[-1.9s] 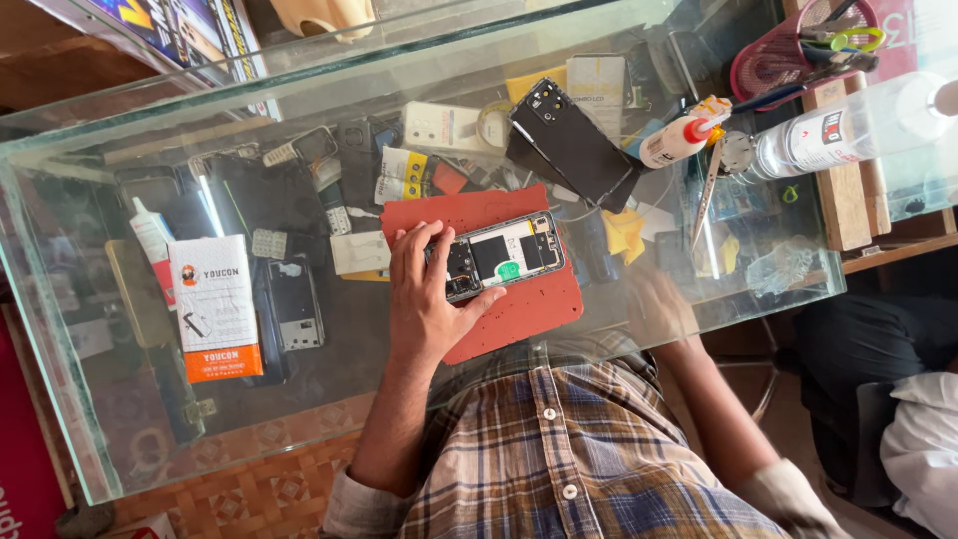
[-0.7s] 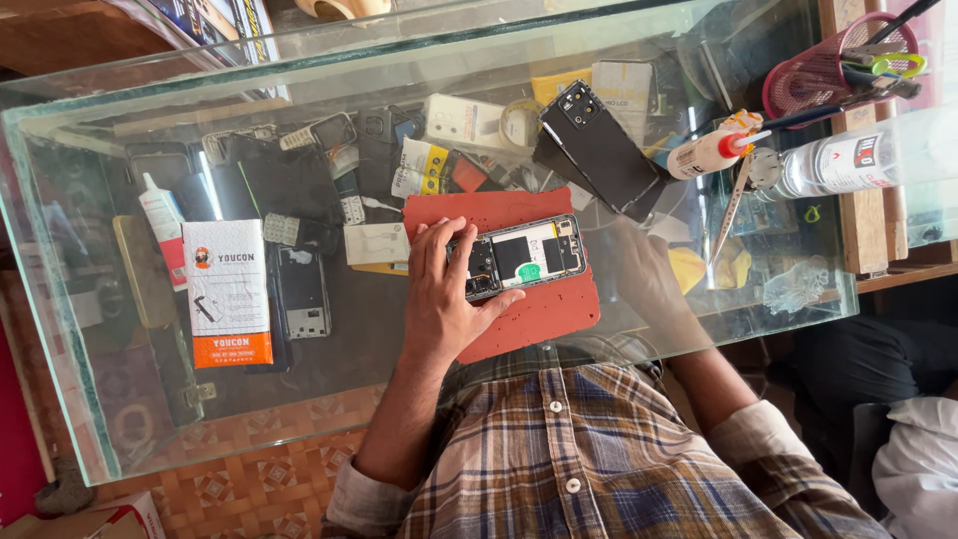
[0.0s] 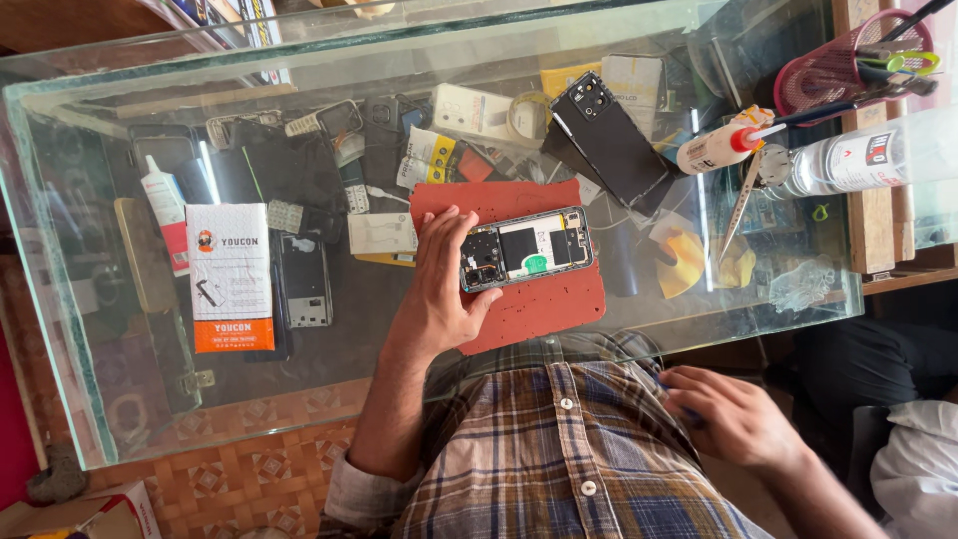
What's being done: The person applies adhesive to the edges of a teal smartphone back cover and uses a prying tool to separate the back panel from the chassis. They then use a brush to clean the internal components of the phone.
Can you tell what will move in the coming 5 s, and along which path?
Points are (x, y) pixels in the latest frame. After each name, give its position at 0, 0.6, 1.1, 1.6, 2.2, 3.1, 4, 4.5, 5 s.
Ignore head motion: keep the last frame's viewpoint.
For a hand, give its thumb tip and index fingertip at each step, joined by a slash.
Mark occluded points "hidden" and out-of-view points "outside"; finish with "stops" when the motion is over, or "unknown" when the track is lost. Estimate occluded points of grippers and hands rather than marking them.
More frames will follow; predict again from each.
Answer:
blue precision screwdriver: hidden (540, 280) (551, 263) (535, 258) (595, 111) (574, 212) (549, 248) (520, 257) (522, 258)
black phone back cover: (608, 139) (608, 139) (608, 139) (608, 139) (584, 126) (520, 146) stops
left hand: (503, 293)/(470, 214) (510, 284)/(466, 210) (513, 278)/(459, 213) stops
right hand: (681, 402)/(673, 382) (529, 288)/(557, 272) (548, 275)/(577, 258) (535, 266)/(560, 246) (554, 151)/(596, 75) (553, 224)/(581, 183) (540, 255)/(572, 235) (515, 267)/(516, 252) (532, 269)/(535, 244)

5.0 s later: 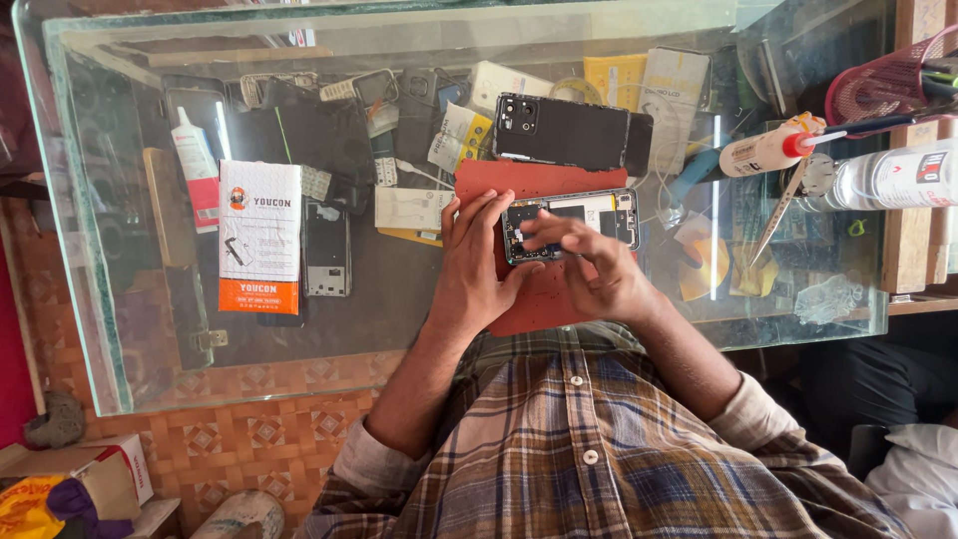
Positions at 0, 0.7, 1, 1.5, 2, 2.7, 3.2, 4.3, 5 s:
blue precision screwdriver: (551, 247) (561, 239) (551, 243) (565, 233) (613, 215) (642, 205) (595, 212) (558, 238) (560, 215)
left hand: (542, 266)/(505, 194) (541, 267)/(505, 194) (539, 267)/(505, 194) (543, 269)/(516, 206) (539, 246)/(535, 242) (544, 169)/(541, 169) (516, 172)/(518, 155) (527, 272)/(495, 193) (527, 274)/(497, 193)
right hand: (558, 259)/(568, 234) (542, 256)/(567, 217) (554, 260)/(566, 231) (554, 247)/(575, 202) (598, 232)/(645, 178) (622, 222)/(684, 163) (575, 230)/(627, 196) (548, 234)/(567, 219) (541, 222)/(574, 189)

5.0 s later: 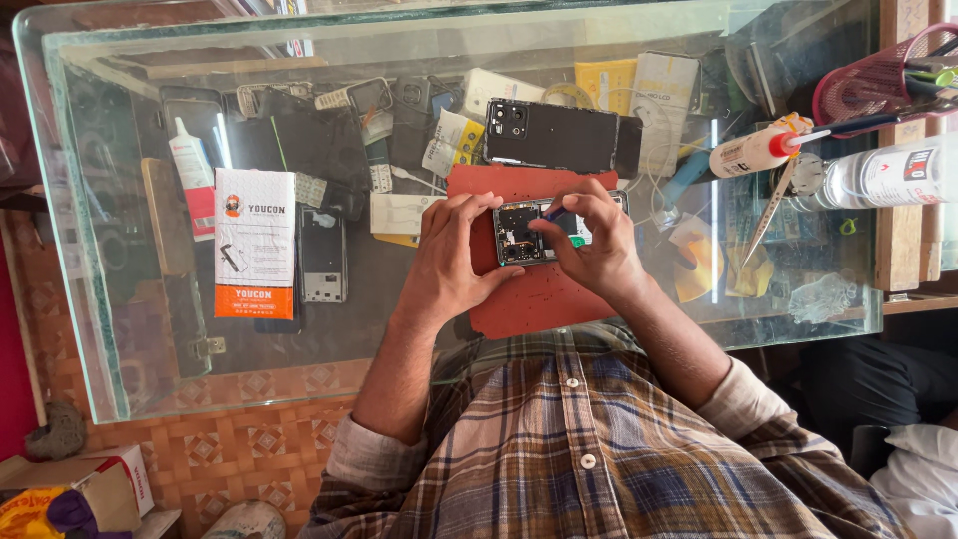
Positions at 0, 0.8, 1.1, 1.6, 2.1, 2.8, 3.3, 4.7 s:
blue precision screwdriver: (552, 217) (557, 226) (556, 225) (581, 199) (636, 201) (628, 190) (561, 193) (546, 196)
left hand: (521, 277)/(490, 197) (522, 276)/(491, 197) (524, 279)/(495, 200) (532, 236)/(524, 227) (519, 224)/(516, 219) (515, 164)/(516, 149) (521, 283)/(493, 196) (532, 279)/(503, 187)
right hand: (534, 225)/(565, 192) (552, 236)/(560, 207) (551, 235)/(563, 204) (571, 218)/(602, 179) (616, 217)/(677, 169) (601, 212)/(672, 161) (551, 210)/(588, 178) (530, 208)/(560, 173)

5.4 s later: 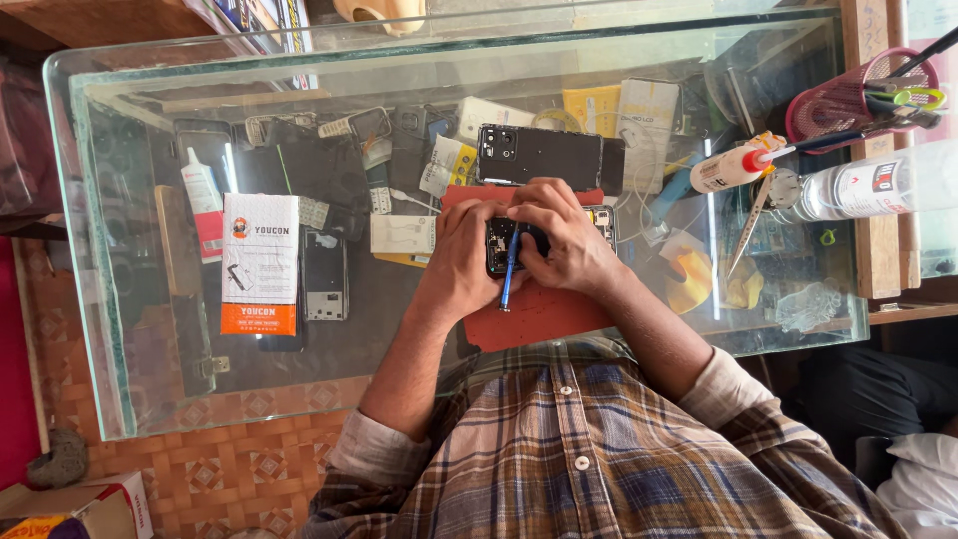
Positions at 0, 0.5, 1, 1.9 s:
blue precision screwdriver: (510, 266) (504, 275) (552, 191) (537, 201)
left hand: (523, 271)/(504, 209) (537, 286)/(493, 213) stops
right hand: (529, 236)/(514, 207) (529, 269)/(508, 247) (544, 213)/(575, 174) (528, 213)/(542, 181)

